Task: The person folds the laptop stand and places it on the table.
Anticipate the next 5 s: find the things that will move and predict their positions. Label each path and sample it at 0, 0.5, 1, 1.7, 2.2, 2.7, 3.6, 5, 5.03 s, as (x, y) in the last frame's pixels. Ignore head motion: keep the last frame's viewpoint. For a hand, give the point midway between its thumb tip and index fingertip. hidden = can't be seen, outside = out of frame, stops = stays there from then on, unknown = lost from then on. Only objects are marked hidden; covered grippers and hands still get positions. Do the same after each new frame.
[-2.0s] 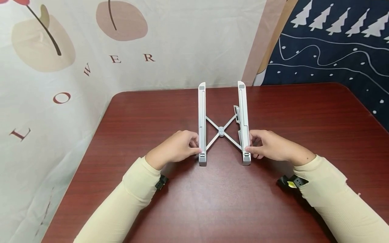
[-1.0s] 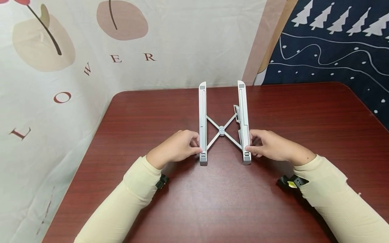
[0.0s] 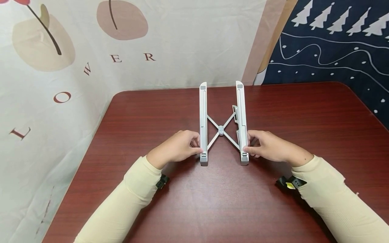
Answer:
left hand: (195, 150) (195, 151) (195, 151) (197, 152) (197, 153) (198, 154) (200, 154) stops
right hand: (241, 150) (241, 150) (240, 150) (238, 151) (238, 151) (237, 152) (236, 153) (233, 154) (233, 154)

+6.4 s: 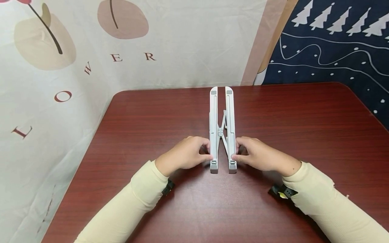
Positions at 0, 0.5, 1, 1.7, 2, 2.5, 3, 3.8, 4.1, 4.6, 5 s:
right hand: (229, 156) (228, 157) (226, 157) (224, 158) (224, 158) (222, 158) (222, 158) (223, 159) (223, 159) (229, 140) (231, 101)

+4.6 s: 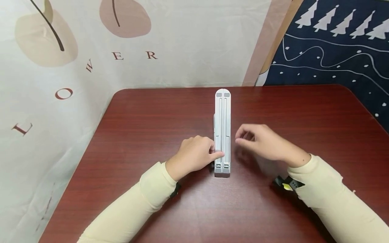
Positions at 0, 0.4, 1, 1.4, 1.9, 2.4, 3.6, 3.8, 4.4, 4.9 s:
silver folding laptop stand: (222, 134) (222, 134) (222, 134) (222, 133) (222, 134) (221, 134) (216, 133) (215, 132) stops
left hand: (211, 157) (211, 157) (211, 157) (211, 157) (211, 156) (209, 155) (199, 151) (196, 150) (193, 147) (192, 147)
right hand: (231, 141) (234, 102) (222, 89) (217, 90) (217, 92) (218, 92) (225, 94) (227, 95) (227, 94) (234, 95)

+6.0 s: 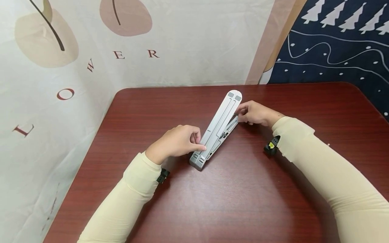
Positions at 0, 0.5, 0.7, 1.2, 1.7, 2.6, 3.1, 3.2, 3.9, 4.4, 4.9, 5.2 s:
silver folding laptop stand: (216, 131) (216, 131) (216, 131) (217, 131) (217, 131) (217, 127) (218, 127) (219, 127) (222, 128) (224, 129) stops
left hand: (196, 148) (196, 147) (196, 147) (196, 148) (196, 148) (194, 137) (194, 136) (194, 136) (195, 132) (194, 130) (194, 127) (195, 125)
right hand: (231, 117) (230, 118) (230, 118) (231, 119) (233, 121) (238, 123) (242, 127) (242, 128) (248, 138) (249, 142) (250, 146) (249, 148)

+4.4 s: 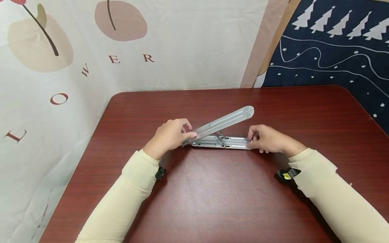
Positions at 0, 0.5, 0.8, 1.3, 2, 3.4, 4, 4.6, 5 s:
silver folding laptop stand: (219, 132) (221, 132) (222, 133) (222, 134) (222, 136) (221, 139) (221, 141) stops
left hand: (189, 133) (189, 130) (190, 128) (191, 127) (189, 126) (188, 126) (191, 124) (194, 123) (196, 122)
right hand: (244, 145) (245, 149) (244, 151) (242, 156) (239, 155) (235, 162) (232, 166) (230, 170) (228, 173)

